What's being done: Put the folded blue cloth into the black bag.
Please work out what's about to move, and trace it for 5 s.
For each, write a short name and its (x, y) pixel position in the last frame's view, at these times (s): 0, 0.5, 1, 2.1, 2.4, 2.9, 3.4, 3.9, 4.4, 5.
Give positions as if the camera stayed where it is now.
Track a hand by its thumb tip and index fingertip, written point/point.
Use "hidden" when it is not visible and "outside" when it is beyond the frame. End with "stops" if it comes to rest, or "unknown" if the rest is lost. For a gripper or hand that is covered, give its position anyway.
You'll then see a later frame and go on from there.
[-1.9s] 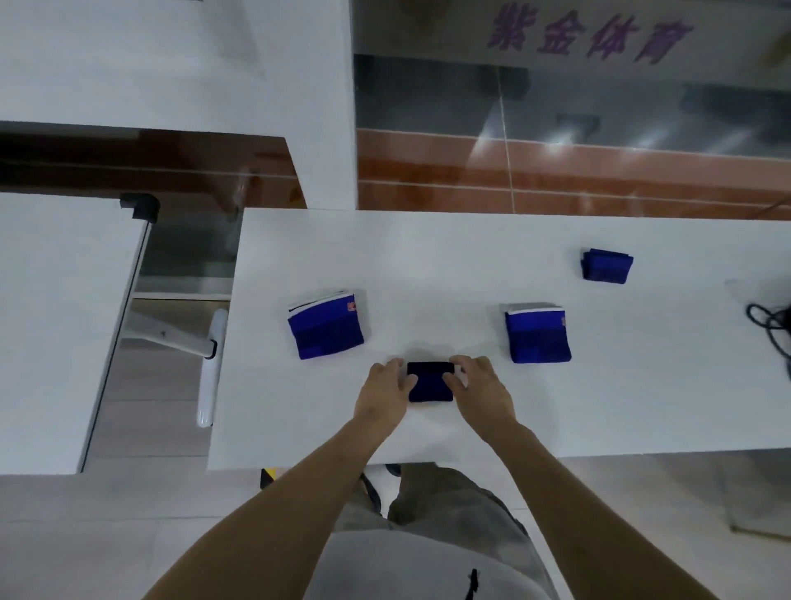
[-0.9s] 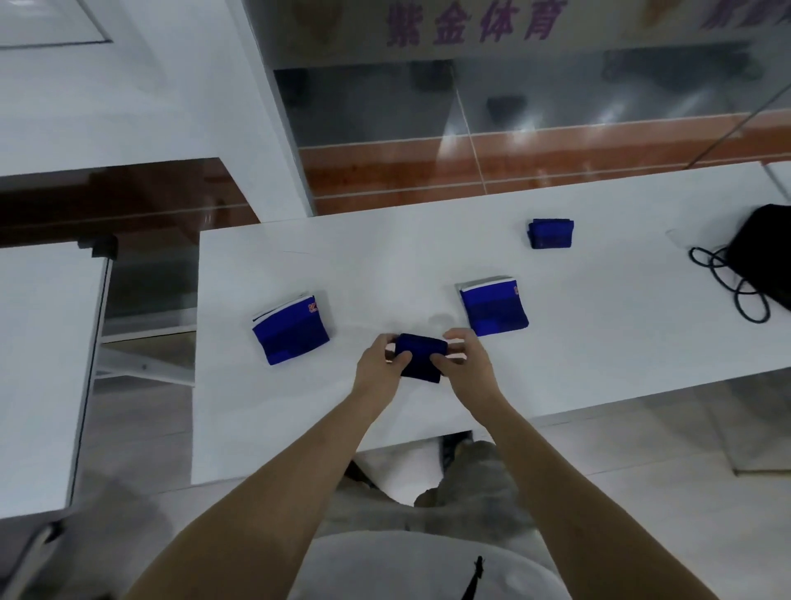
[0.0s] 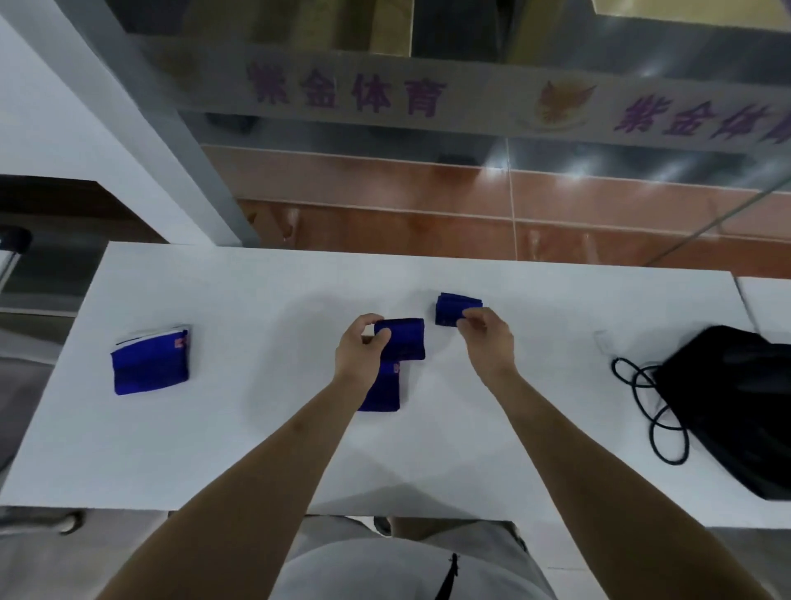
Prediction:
small folded blue cloth: (399, 339) (405, 332) (403, 351) (718, 521) outside outside outside outside outside (774, 405)
small folded blue cloth: (457, 309) (456, 313) (457, 333) (763, 509) outside outside outside (781, 403) (787, 403) outside
left hand: (384, 329)/(383, 317) (387, 326)/(384, 314) (388, 344)/(385, 334) (698, 502)/(698, 488) outside outside outside outside outside (755, 419)/(743, 402)
right hand: (464, 323)/(465, 313) (463, 322)/(467, 303) (461, 344)/(467, 326) outside outside outside outside outside outside (790, 409)/(778, 392)

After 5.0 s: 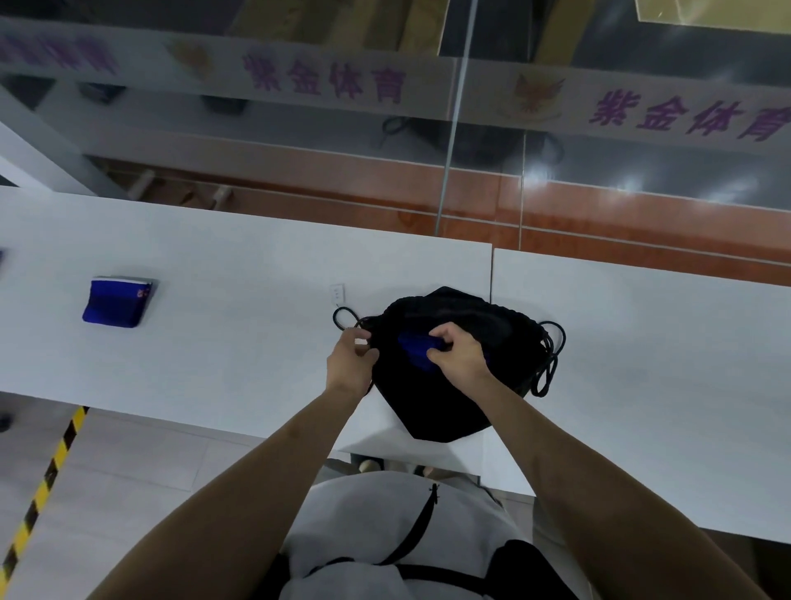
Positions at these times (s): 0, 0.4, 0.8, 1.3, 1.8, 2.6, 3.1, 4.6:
folded blue cloth with white edge: (117, 302) (117, 302) (117, 302) (117, 302) (117, 302) (117, 302) (106, 304) (5, 305)
left hand: (371, 352)/(369, 337) (367, 354)/(368, 339) (364, 349)/(365, 336) (287, 359)/(284, 339) (98, 384)/(102, 364) (27, 331)/(41, 315) (21, 314)/(36, 299) outside
right hand: (433, 354)/(431, 339) (427, 366)/(427, 349) (431, 352)/(430, 337) (362, 348)/(358, 336) (167, 370)/(167, 357) (111, 304)/(114, 295) (121, 306)/(132, 283) (17, 305)/(40, 292)

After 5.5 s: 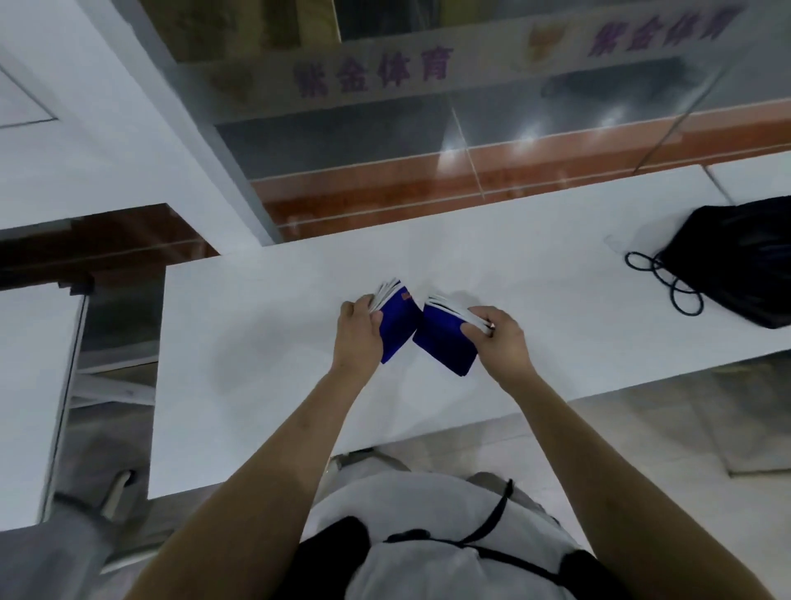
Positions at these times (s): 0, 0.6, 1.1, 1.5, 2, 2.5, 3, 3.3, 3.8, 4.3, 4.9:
folded blue cloth with white edge: (449, 335) outside outside outside outside outside outside outside stops
folded blue cloth with white edge: (395, 319) (691, 316) outside outside outside outside outside outside outside outside outside
black drawstring bag: (735, 260) (735, 260) (735, 260) (735, 260) (735, 260) (735, 260) (735, 260) (735, 260) (735, 260) (749, 272) (751, 265)
left hand: (372, 309)/(372, 298) (651, 301)/(642, 284) outside/(781, 248) outside outside/(789, 183) outside outside/(782, 216) outside/(790, 205) (765, 226)/(724, 224) (779, 230)/(777, 229) outside
right hand: (469, 327)/(468, 317) (737, 342)/(736, 331) outside outside outside outside outside/(787, 226) outside outside outside (773, 240)/(760, 230)

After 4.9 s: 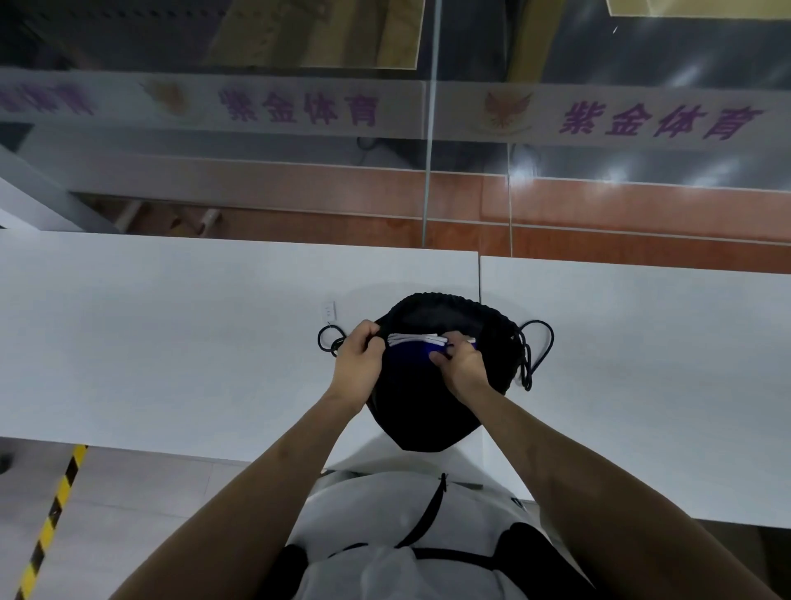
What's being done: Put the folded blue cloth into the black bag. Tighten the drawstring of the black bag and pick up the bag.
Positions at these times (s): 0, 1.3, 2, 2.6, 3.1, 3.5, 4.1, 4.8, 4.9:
black drawstring bag: (436, 375) (421, 347) (411, 316) (406, 320) (410, 331) stops
left hand: (374, 346)/(383, 346) (338, 291)/(345, 312) (253, 249)/(275, 258) (260, 253)/(277, 268) (306, 280)/(316, 296) (306, 270)/(316, 292) (321, 271)/(315, 292) (238, 256)/(233, 267) (257, 269)/(265, 283)
right hand: (432, 354)/(441, 339) (517, 307)/(516, 323) (609, 271)/(583, 264) (590, 275)/(577, 283) (526, 284)/(526, 300) (518, 308)/(523, 318) (498, 287)/(497, 311) (594, 276)/(588, 302) (582, 285)/(575, 312)

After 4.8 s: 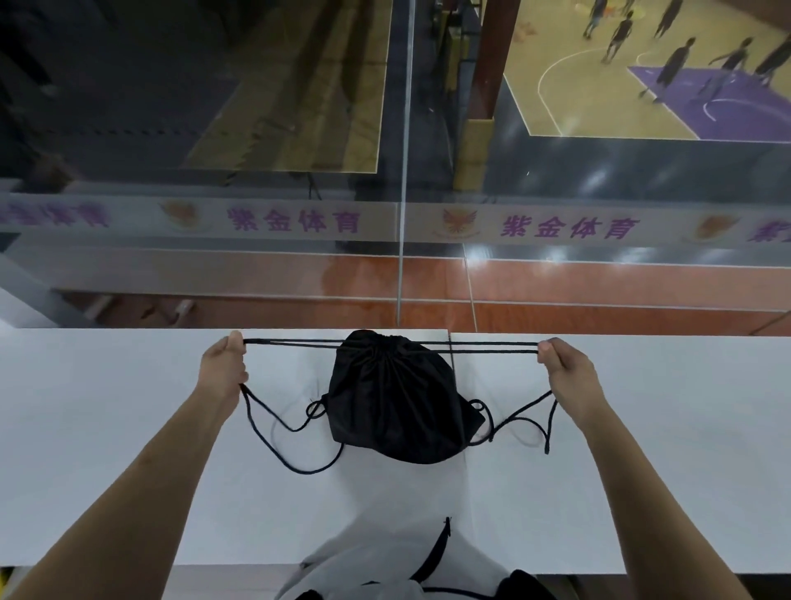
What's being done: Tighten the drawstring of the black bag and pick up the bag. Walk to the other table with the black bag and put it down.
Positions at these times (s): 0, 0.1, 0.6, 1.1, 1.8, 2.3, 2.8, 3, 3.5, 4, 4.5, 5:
black drawstring bag: (398, 398) (399, 403) (400, 411) (389, 424) outside outside hidden hidden hidden hidden hidden hidden
left hand: (240, 344)/(236, 353) (256, 354)/(264, 367) (314, 380)/(314, 372) (325, 394)/(319, 379) (364, 518)/(375, 474) outside unknown
right hand: (544, 345)/(543, 366) (536, 353)/(534, 375) (433, 364)/(435, 345) (369, 404)/(374, 358) outside/(463, 555) outside unknown

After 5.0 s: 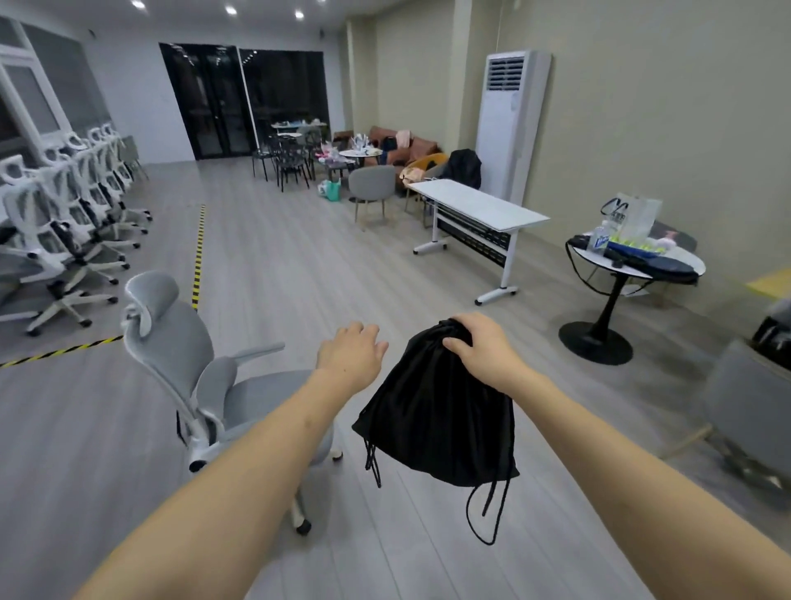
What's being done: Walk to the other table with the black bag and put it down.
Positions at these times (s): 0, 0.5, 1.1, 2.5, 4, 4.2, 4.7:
black drawstring bag: (439, 408) (425, 274) (402, 218) (415, 156) (465, 152) (466, 159) (464, 171)
left hand: (380, 340)/(371, 333) (383, 247)/(375, 246) (380, 197)/(376, 197) (405, 152)/(406, 153) (465, 149)/(466, 151) (466, 155)/(468, 157) (467, 161)/(469, 162)
right hand: (446, 340)/(448, 327) (424, 236)/(424, 232) (406, 191)/(407, 189) (423, 142)/(424, 140) (474, 141)/(476, 140) (474, 151)/(476, 149) (471, 165)/(473, 165)

